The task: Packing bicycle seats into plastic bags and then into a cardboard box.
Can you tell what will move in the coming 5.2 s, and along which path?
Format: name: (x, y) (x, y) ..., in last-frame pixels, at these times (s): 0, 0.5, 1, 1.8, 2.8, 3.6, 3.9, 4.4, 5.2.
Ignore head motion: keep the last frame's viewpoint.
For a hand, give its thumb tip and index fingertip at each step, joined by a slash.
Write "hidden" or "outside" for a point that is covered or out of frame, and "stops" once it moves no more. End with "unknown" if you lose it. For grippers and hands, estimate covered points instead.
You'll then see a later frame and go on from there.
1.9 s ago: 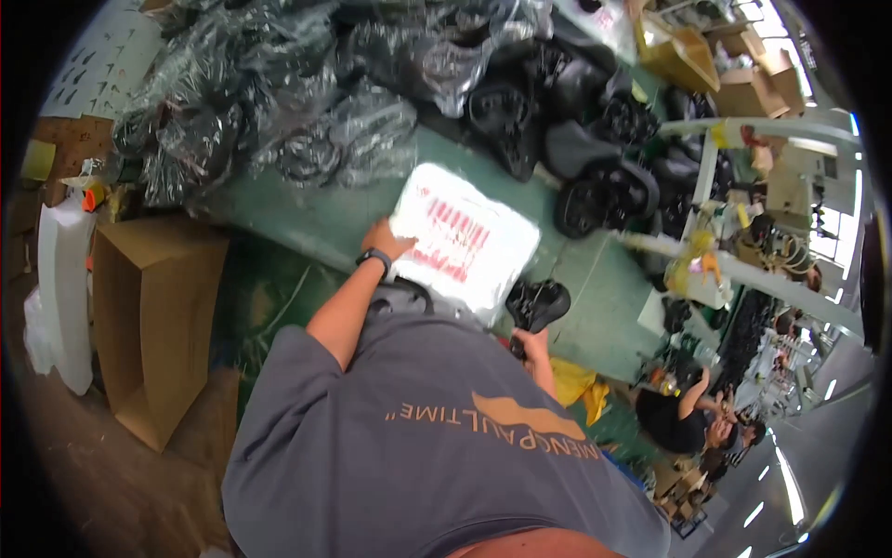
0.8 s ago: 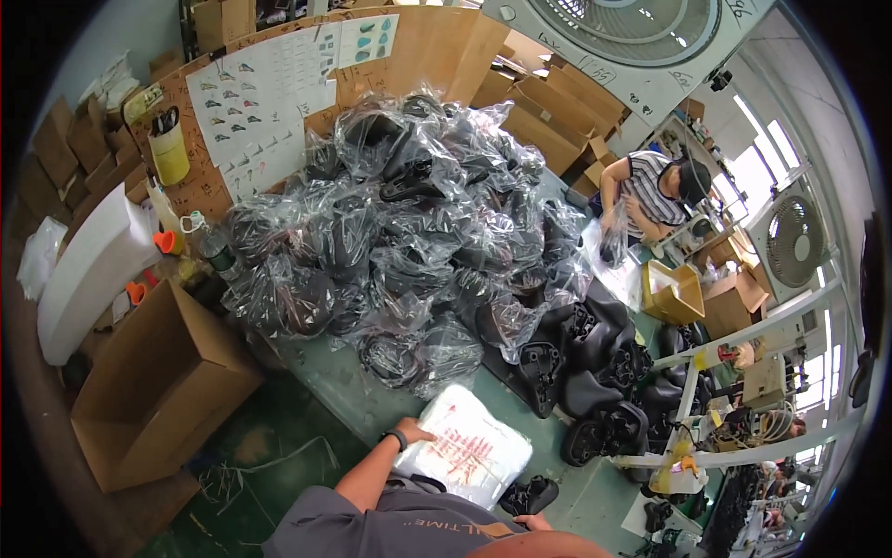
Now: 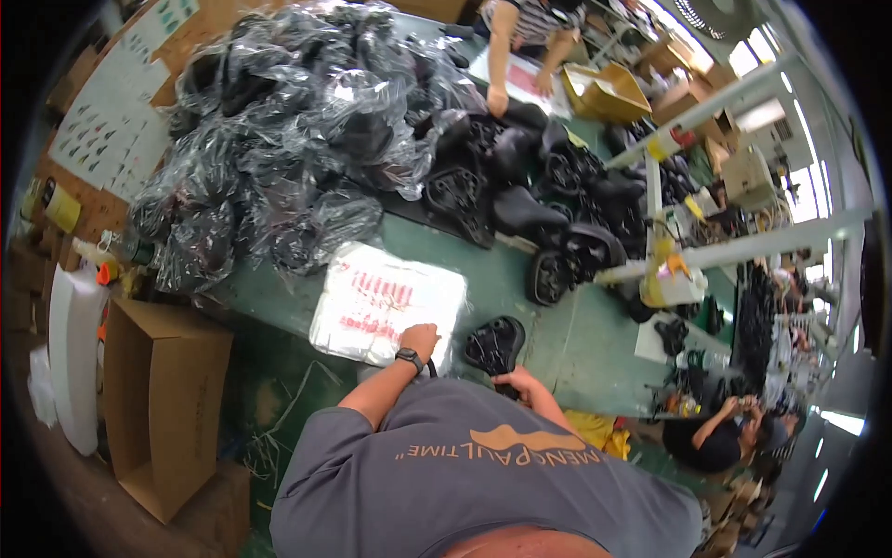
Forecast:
black bicycle seat: (495, 347) (493, 353) (497, 365) (443, 256) (498, 288) (340, 201) stops
black bicycle seat: (456, 199) (456, 199) (456, 199) (456, 199) (456, 199) (448, 202) (474, 207) (519, 339) (505, 341)
clear plastic bag: hidden hidden hidden (380, 305) (498, 296) (340, 201) stops
left hand: (442, 338)/(432, 333) (441, 338)/(434, 336) (431, 331)/(428, 336) (323, 312)/(331, 304) (488, 358)/(485, 352) (451, 308)/(442, 305) (444, 313)/(441, 312) (447, 305)/(441, 309) (437, 325)/(436, 290)
right hand: (492, 378)/(494, 369) (484, 378)/(485, 379) (487, 385)/(488, 384) (457, 310)/(437, 298) (508, 335)/(528, 313) (433, 238)/(460, 241) (486, 246)/(487, 249) (507, 369)/(510, 363) (495, 375)/(511, 368)

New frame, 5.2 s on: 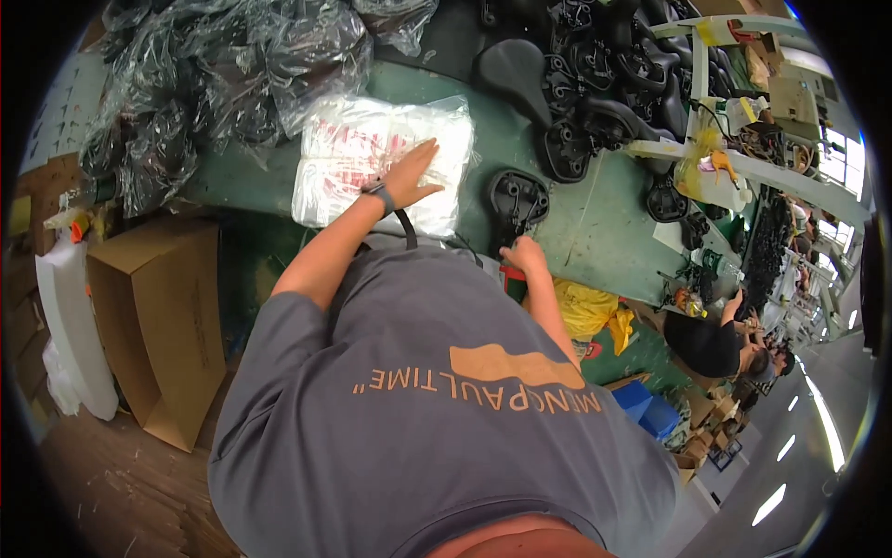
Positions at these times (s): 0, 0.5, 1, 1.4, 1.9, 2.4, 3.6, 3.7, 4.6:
bundle of plastic bags with red print: (382, 167) (392, 180) (388, 185) (410, 162) (397, 170) (414, 164) (404, 160) stops
black bicycle seat: (517, 202) (519, 202) (519, 202) (519, 202) (508, 206) (535, 214) (493, 125) (502, 75) hidden
black bicycle seat: (513, 73) (513, 73) (513, 73) (513, 73) (513, 73) (513, 73) (513, 73) (517, 80) (554, 156)
clear plastic bag: hidden hidden hidden hidden hidden hidden (501, 90) (519, 29) hidden
left hand: (437, 184)/(434, 144) (387, 149)/(389, 102) (373, 160)/(385, 131) (370, 218)/(384, 203) (454, 200)/(442, 198) (432, 208)/(439, 209) (508, 179)/(523, 180) (427, 27)/(429, 29) (460, 140)/(459, 138)
right hand: (505, 241)/(523, 234) (414, 135)/(433, 109) (436, 173)/(430, 149) (444, 221)/(436, 201) (489, 244)/(509, 243) (521, 252)/(521, 242) (498, 169)/(508, 151) (514, 140)/(521, 109) (549, 200)/(540, 187)

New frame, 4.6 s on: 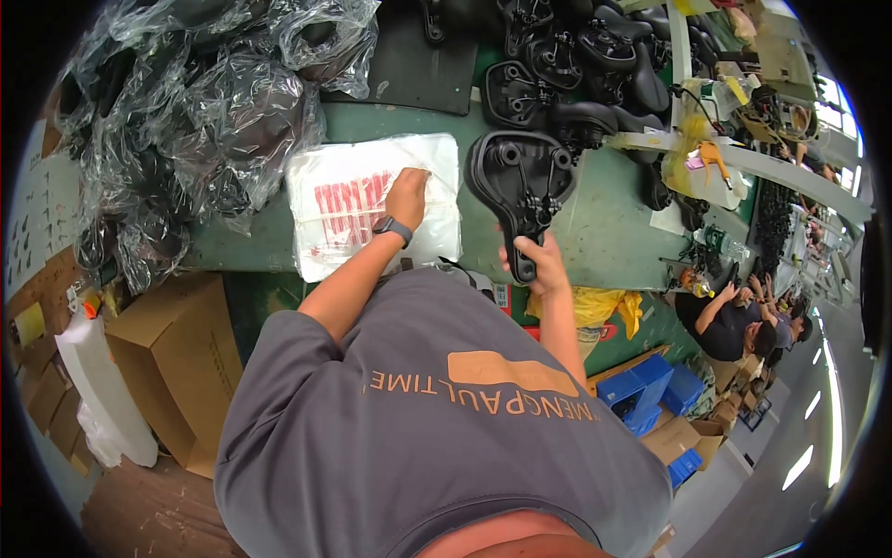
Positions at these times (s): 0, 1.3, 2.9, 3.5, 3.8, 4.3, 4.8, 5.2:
black bicycle seat: (521, 184) (474, 113) hidden hidden hidden hidden hidden hidden
black bicycle seat: hidden hidden (525, 192) (507, 170) (507, 215) (507, 160) (226, 16) (245, 8)
black bicycle seat: (513, 95) (513, 95) (513, 95) (513, 95) (513, 95) (513, 95) (513, 95) (550, 195)
black bicycle seat: (583, 123) (583, 123) (583, 123) (583, 123) (583, 123) (583, 123) (583, 123) (568, 145)
clear plastic bag: hidden hidden (368, 191) (391, 246) (390, 177) (504, 155) (226, 16) (245, 8)
left hand: (426, 176)/(425, 172) (462, 65)/(481, 64) (395, 196)/(394, 193) (329, 221)/(338, 218) (396, 201)/(400, 201) (480, 261)/(480, 239) (209, 74)/(203, 77) (251, 109)/(227, 109)
right hand: (518, 238)/(510, 219) (473, 175)/(481, 134) (505, 247)/(493, 206) (499, 232)/(485, 210) (498, 296)/(498, 247) (483, 219)/(495, 188) (561, 160)/(582, 152) (551, 172)/(568, 187)

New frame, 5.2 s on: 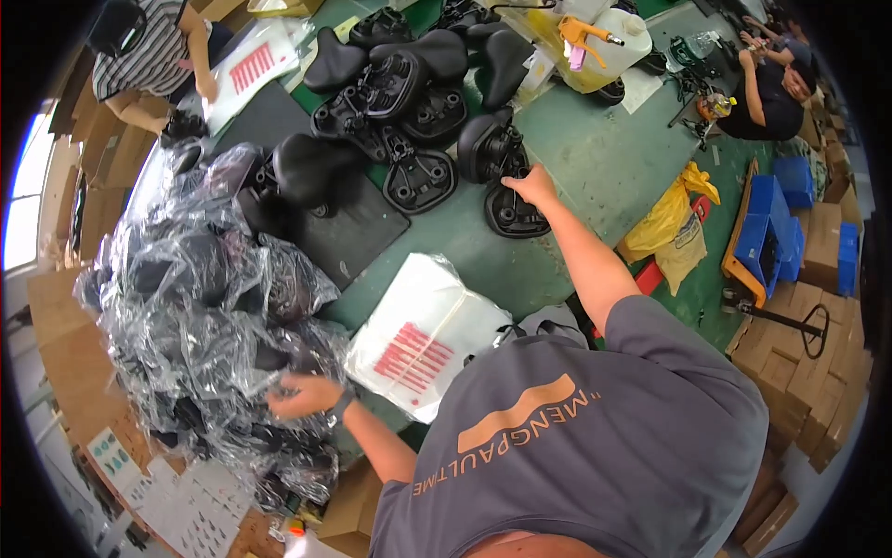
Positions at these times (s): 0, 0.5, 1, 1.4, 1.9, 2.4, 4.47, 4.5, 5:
black bicycle seat: (516, 209) (520, 271) (506, 245) (513, 295) (414, 326) (448, 321) (323, 249) stops
black bicycle seat: (489, 148) (544, 200) (544, 200) (544, 200) (544, 200) (544, 200) (392, 385) (391, 391) (416, 375)
clear plastic bag: hidden hidden hidden (413, 292) (425, 337) (423, 384) (323, 249) stops
clear plastic bag: hidden hidden hidden hidden hidden hidden (419, 411) (417, 419) (392, 401)
left hand: (281, 381)/(269, 393) (440, 283)/(436, 289) (445, 274)/(438, 281) (401, 306)/(406, 302) (371, 332)/(380, 330) (463, 413)/(459, 410) (398, 423)/(399, 418) (401, 432)/(402, 428) (373, 423)/(357, 417)
right hand: (504, 181)/(531, 170) (556, 267)/(560, 253) (528, 279)/(541, 227) (542, 326)/(527, 319) (454, 340)/(426, 316) (491, 359)/(469, 316) (449, 385)/(422, 375) (445, 392)/(420, 383) (492, 415)/(455, 390)

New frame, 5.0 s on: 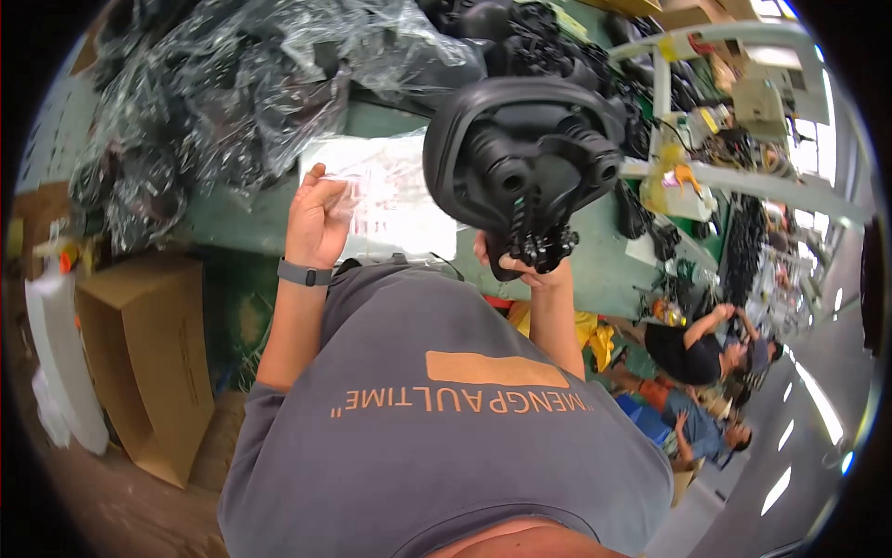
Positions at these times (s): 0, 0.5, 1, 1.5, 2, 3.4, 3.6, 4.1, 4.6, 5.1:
black bicycle seat: (523, 165) (451, 178) (528, 24) hidden hidden hidden hidden hidden hidden hidden
black bicycle seat: (508, 137) (508, 137) (508, 137) (512, 142) (507, 216) (508, 109) outside hidden hidden hidden
black bicycle seat: hidden hidden hidden hidden hidden (577, 51) (577, 51) (562, 70) (491, 247) (490, 239)
clear plastic bag: (379, 184) (402, 151) (513, 29) hidden hidden hidden hidden hidden hidden hidden
clear plastic bag: hidden hidden hidden hidden hidden (533, 76) outside hidden hidden hidden
left hand: (335, 181)/(327, 161) (411, 121)/(418, 127) (415, 36)/(416, 31) (452, 184)/(440, 180) (448, 181)/(441, 180) (534, 166)/(544, 153) (468, 50)/(472, 55) (439, 170)/(432, 168) (442, 177)/(434, 177) (393, 157)/(402, 159)
right hand: (502, 263)/(487, 219) (471, 235)/(484, 182) (512, 107)/(499, 82) (510, 154)/(524, 153) (479, 245)/(521, 237) (520, 161)/(507, 153) (468, 67)/(481, 37) (556, 81)/(591, 82) (499, 286)/(501, 254) (492, 227)/(513, 206)

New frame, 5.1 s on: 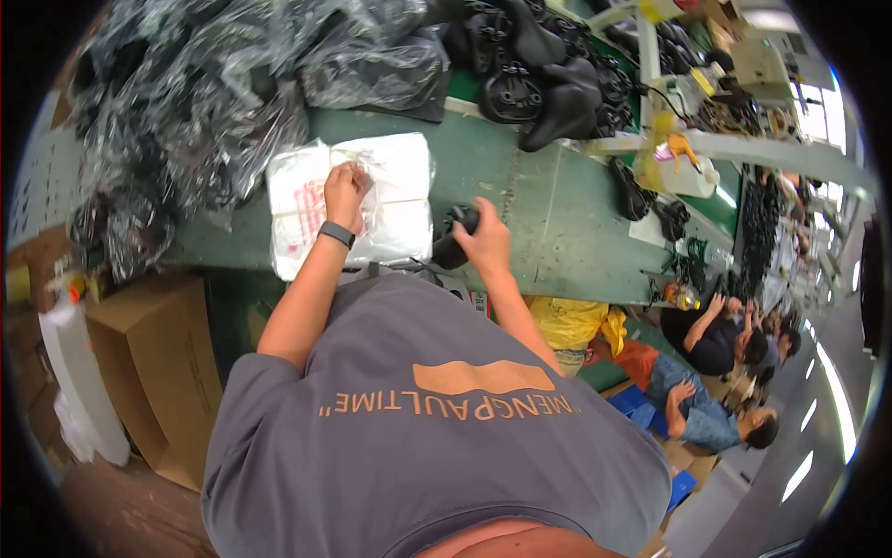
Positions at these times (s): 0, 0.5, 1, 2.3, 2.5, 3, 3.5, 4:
black bicycle seat: (457, 237) (484, 242) (362, 146) outside outside outside hidden hidden
black bicycle seat: (510, 95) (510, 95) (510, 95) (510, 95) (510, 95) (502, 104) (484, 226) (473, 215)
clear plastic bag: (369, 181) (357, 194) (317, 235) outside outside outside hidden hidden
clear plastic bag: hidden hidden hidden (418, 115) (396, 119) (435, 154) (389, 158) (382, 184)
left hand: (348, 165)/(358, 165) (324, 190)/(338, 186) (278, 223)/(284, 221) outside (229, 9)/(217, 15) (431, 211)/(439, 172) (412, 219)/(410, 201) (389, 179)/(394, 183)
right hand: (460, 223)/(481, 199) (468, 282)/(465, 275) (380, 219)/(375, 194) (356, 192)/(356, 156) (434, 147)/(433, 146) (528, 69)/(517, 90) (459, 258)/(513, 245) (448, 283)/(463, 249)

